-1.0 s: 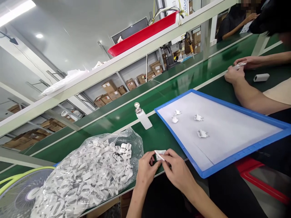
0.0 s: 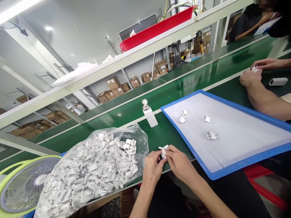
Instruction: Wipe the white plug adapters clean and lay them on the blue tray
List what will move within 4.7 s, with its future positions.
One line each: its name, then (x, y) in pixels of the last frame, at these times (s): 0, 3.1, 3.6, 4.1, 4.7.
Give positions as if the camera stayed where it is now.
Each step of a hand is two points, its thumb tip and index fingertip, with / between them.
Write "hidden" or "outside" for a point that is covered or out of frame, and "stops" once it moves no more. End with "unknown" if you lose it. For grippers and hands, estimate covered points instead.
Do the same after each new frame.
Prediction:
white wiping cloth: (164, 151) hidden (186, 142) (168, 143) (166, 142)
white plug adapter: hidden (127, 142) (170, 144) (167, 149) (166, 148)
left hand: (163, 159)/(165, 152) (131, 149)/(131, 144) (169, 150)/(177, 147) (165, 151)/(168, 145) (162, 151)/(168, 147)

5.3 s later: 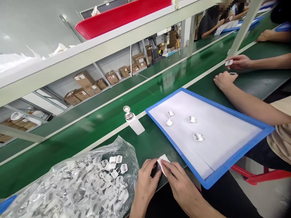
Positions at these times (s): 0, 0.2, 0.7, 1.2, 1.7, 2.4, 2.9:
white wiping cloth: (163, 163) (158, 162) (160, 167) (150, 172) (153, 175) (152, 176) (170, 172)
white plug adapter: (159, 165) (158, 168) (154, 166) (145, 164) (140, 163) (148, 176) (148, 176)
left hand: (158, 169)/(161, 161) (158, 173)/(161, 165) (155, 171)/(154, 165) (146, 166)/(148, 166) (141, 165)/(145, 163) (149, 176)/(153, 175) (149, 180)/(151, 168)
right hand: (170, 175)/(158, 162) (164, 167)/(154, 165) (161, 158)/(159, 167) (153, 175)/(145, 174) (160, 174)/(150, 168) (159, 185)/(148, 175) (174, 178)/(170, 184)

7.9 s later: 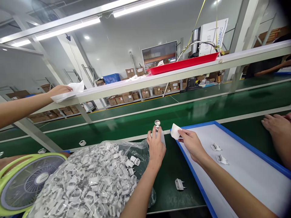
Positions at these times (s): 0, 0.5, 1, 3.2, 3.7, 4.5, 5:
white wiping cloth: (176, 131) (175, 133) (176, 136) hidden (190, 157) (182, 136) (183, 136)
plastic pump bottle with metal flip cap: (160, 136) (160, 136) (161, 136) (160, 134) (159, 135) (167, 133) (169, 132)
left hand: (157, 145)/(161, 128) (158, 145)/(161, 128) (158, 146)/(160, 128) (160, 145)/(161, 127) (165, 141)/(156, 135) (165, 144)/(165, 132) (165, 143)/(165, 133)

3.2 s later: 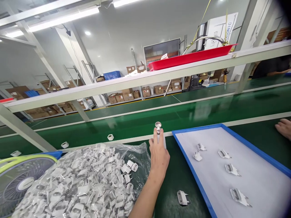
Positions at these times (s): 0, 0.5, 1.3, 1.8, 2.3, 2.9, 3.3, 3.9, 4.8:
white wiping cloth: hidden (198, 170) (187, 142) (189, 142) (185, 140) (184, 141) (184, 142) stops
plastic pump bottle with metal flip cap: (161, 137) (159, 138) (170, 137) (171, 136) (168, 133) (168, 134) stops
left hand: (161, 150)/(163, 130) (166, 145)/(157, 138) (167, 149)/(167, 136) (167, 149)/(168, 137) (164, 147)/(163, 136) (161, 146)/(161, 136) stops

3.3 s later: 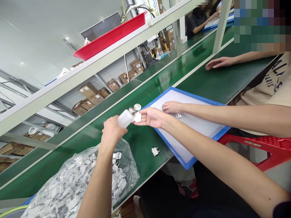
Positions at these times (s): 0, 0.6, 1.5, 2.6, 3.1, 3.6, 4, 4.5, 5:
white wiping cloth: (138, 117) (138, 117) (139, 118) (140, 119) (138, 116) (139, 116) (140, 115) (134, 111) (125, 109)
plastic pump bottle with metal flip cap: (126, 118) (127, 118) (127, 119) (128, 120) (130, 121) (131, 122) (129, 122) stops
left hand: (124, 131)/(122, 122) (124, 131)/(122, 122) (123, 132)/(122, 123) (124, 132)/(123, 123) (135, 130)/(129, 122) (139, 125)/(131, 120) (131, 132)/(127, 115) (130, 135)/(126, 116) (129, 136)/(127, 117)

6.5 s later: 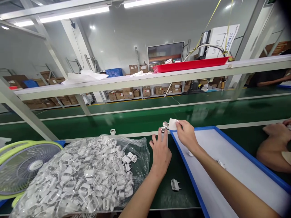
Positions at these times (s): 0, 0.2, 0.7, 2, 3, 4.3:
white wiping cloth: (173, 124) (175, 127) (176, 129) (178, 131) (172, 122) (184, 150)
left hand: (161, 148)/(167, 130) (162, 147)/(167, 130) (163, 147)/(168, 130) (165, 144)/(168, 129) (161, 147)/(166, 129) (170, 180)/(171, 168)
right hand: (173, 123)/(174, 123) (177, 125)/(177, 126) (181, 128)/(177, 129) (181, 129)/(178, 132) (175, 124)/(170, 123) (183, 146)/(182, 152)

